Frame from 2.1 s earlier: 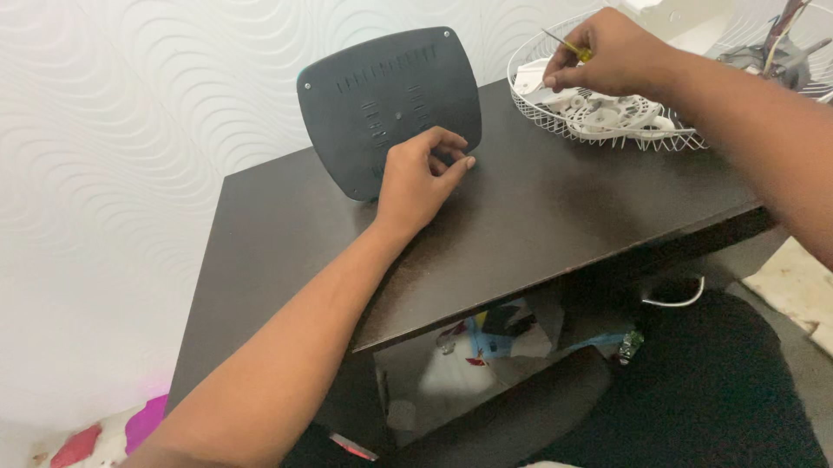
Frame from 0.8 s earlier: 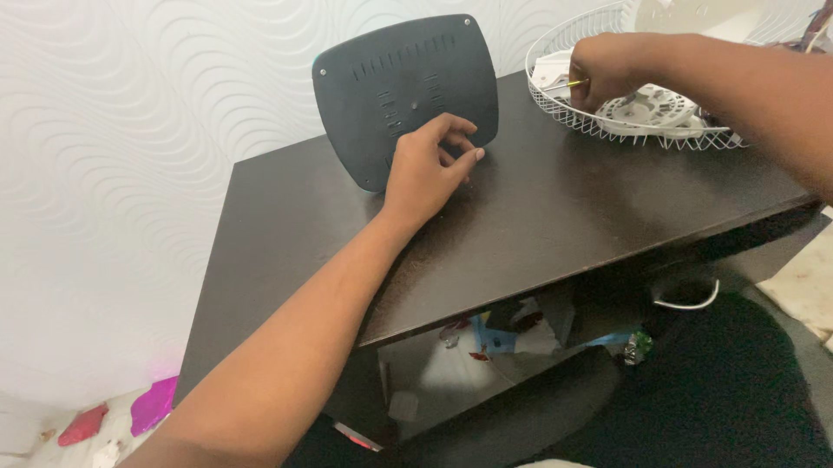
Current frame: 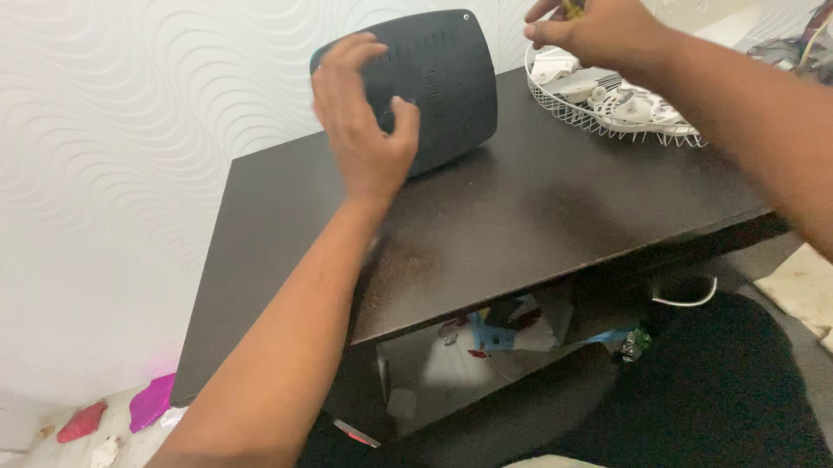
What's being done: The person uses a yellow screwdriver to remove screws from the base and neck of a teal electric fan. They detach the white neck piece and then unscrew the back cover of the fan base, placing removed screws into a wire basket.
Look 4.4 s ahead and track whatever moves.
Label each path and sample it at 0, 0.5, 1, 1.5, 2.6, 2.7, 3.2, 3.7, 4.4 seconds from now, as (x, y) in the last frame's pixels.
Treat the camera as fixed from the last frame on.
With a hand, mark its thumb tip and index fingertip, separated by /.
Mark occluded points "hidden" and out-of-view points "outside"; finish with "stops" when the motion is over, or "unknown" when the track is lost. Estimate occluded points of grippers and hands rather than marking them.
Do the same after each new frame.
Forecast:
teal fan base with dark back cover: (419, 94) (407, 97) (358, 96) (399, 91) (389, 98) (390, 98) (388, 97) (388, 100) (379, 103)
yellow screwdriver: (571, 9) (505, 91) (485, 115) (475, 104) (471, 126) (471, 127) (469, 130) (463, 134) (475, 131)
small silver screw: (466, 16) (475, 25) (449, 99) (461, 120) (454, 128) (454, 129) (454, 130) stops
left hand: (399, 103)/(379, 56) (379, 149)/(348, 109) (317, 79)/(301, 72) (400, 119)/(377, 107) (381, 100)/(359, 108) (381, 100)/(361, 107) (398, 114)/(366, 110) (398, 118)/(370, 115) (391, 116)/(366, 113)
right hand: (534, 43)/(537, 30) (480, 101)/(495, 76) (453, 130)/(462, 89) (475, 123)/(476, 94) (481, 123)/(486, 122) (482, 123)/(487, 122) (472, 128)/(483, 126) (481, 141)/(468, 134) (468, 134)/(477, 130)

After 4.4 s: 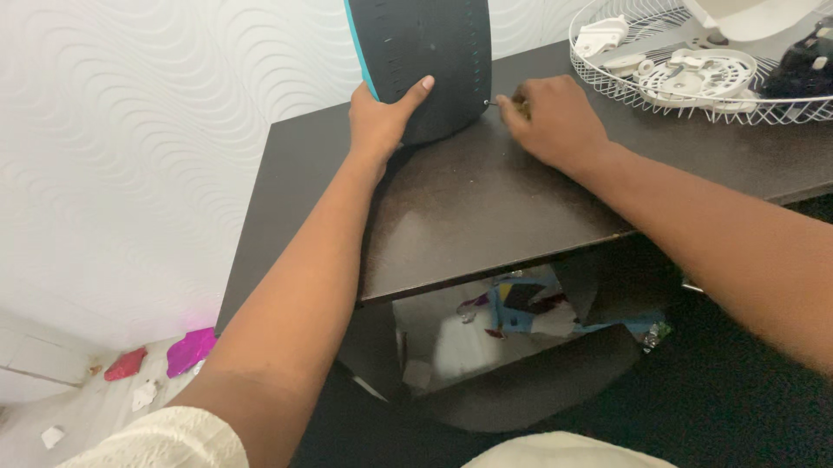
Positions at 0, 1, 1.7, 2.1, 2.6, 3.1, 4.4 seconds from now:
yellow screwdriver: (515, 104) (520, 101) (517, 97) (509, 95) (518, 77) (518, 80) (520, 86)
small silver screw: (487, 103) (483, 91) hidden hidden (478, 82) (479, 87) (482, 89)
left hand: (429, 84)/(403, 81) (491, 88)/(499, 110) (497, 83)/(501, 102) (493, 87)/(497, 100) (504, 86)/(509, 106) outside (359, 8)/(372, 32)
right hand: (507, 107)/(517, 103) (509, 98)/(514, 88) (505, 103)/(525, 88) (507, 104)/(525, 88) (525, 77)/(528, 71) (525, 79)/(523, 74) (522, 90)/(521, 78)

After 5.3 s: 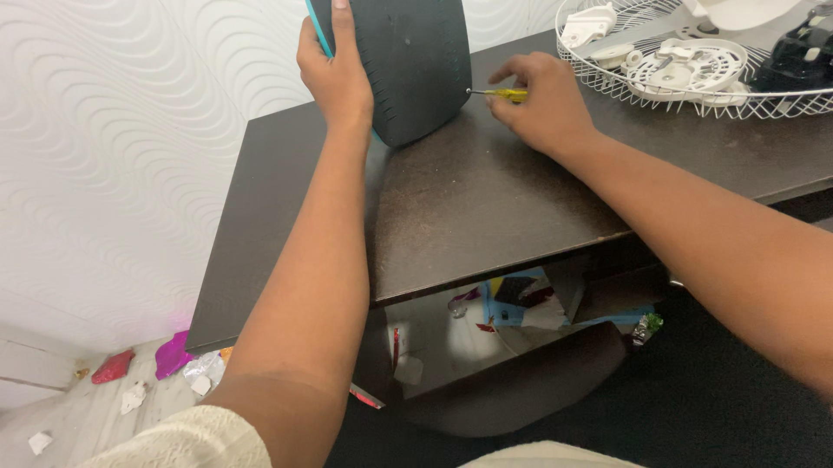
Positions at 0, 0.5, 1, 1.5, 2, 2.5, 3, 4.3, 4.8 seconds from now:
yellow screwdriver: (504, 92) (509, 96) (496, 87) (486, 71) (489, 66) (597, 16) (626, 21) (625, 25) (593, 24)
right hand: (493, 96)/(499, 85) (488, 93)/(501, 89) (500, 103)/(504, 98) (468, 101)/(489, 95) (486, 95)/(487, 84) (597, 23)/(610, 17) (616, 62)/(617, 55) (618, 66)/(628, 60) (609, 16)/(613, 12)

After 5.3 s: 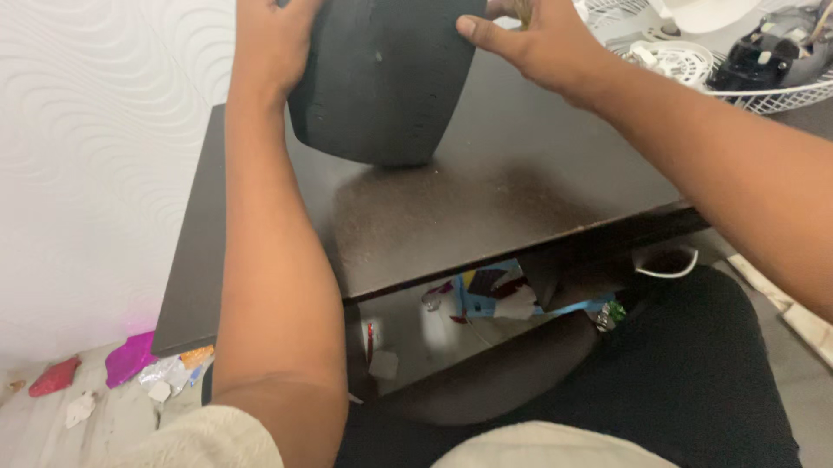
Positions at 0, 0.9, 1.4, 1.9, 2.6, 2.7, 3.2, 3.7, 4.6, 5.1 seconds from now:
teal fan base with dark back cover: (380, 72) (400, 55) (406, 50) (419, 41) (411, 41) (411, 42) (415, 49) (415, 48) (413, 48) (412, 39)
yellow screwdriver: (523, 10) (513, 92) (506, 79) (524, 59) (527, 76) (525, 76) (518, 77) (510, 78) (499, 79) (509, 76)
small silver screw: hidden hidden (488, 72) (498, 52) (492, 73) stops
left hand: outside (361, 38)/(331, 33) (369, 34)/(303, 31) (415, 75)/(330, 49) (388, 52)/(361, 56) (386, 52)/(360, 57) (386, 52)/(358, 61) (384, 49)/(358, 52) (385, 50)/(362, 46) (386, 49)/(361, 43)
right hand: (457, 27)/outside (477, 73)/(477, 90) (517, 84)/(509, 75) (521, 63)/(535, 57) (520, 73)/(522, 69) (519, 75)/(520, 72) (524, 78)/(524, 76) (516, 78)/(521, 74) (506, 76)/(516, 68) (514, 79)/(512, 71)

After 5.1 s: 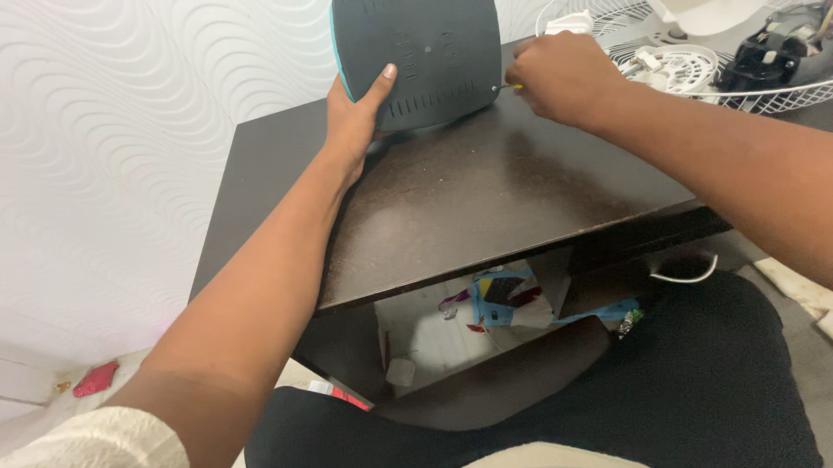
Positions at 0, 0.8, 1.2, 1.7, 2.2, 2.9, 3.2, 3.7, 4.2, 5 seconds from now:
teal fan base with dark back cover: (419, 57) (416, 63) (416, 64) (416, 63) (416, 66) (417, 66) (418, 66) (423, 68) (431, 68) (432, 68)
right hand: (520, 90)/(518, 82) (506, 89)/(512, 88) (508, 85)/(519, 84) (511, 79)/(523, 79) (509, 83)/(521, 82) (512, 97)/(520, 88) (520, 97)/(520, 87) (513, 81)/(518, 74) (508, 100)/(509, 95) (506, 100)/(508, 95)

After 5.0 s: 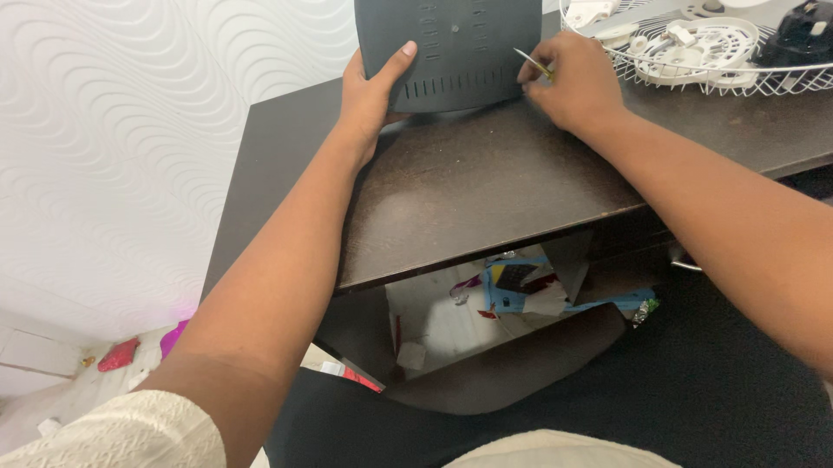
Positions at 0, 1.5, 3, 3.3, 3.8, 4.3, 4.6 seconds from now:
yellow screwdriver: (540, 66) outside (630, 28) (632, 25) (558, 13) (535, 41) (524, 44)
left hand: (412, 48)/(390, 44) (413, 48)/(398, 43) (415, 50)/(398, 48) (416, 48)/(400, 47) (348, 29)/(355, 43) (405, 54)/outside (416, 66)/(380, 8)
right hand: (526, 83)/(529, 77) (627, 21)/(628, 9) (632, 59)/(630, 50) (634, 59)/(631, 50) (526, 41)/(546, 10) (503, 42)/(521, 34) (506, 37)/(511, 66)

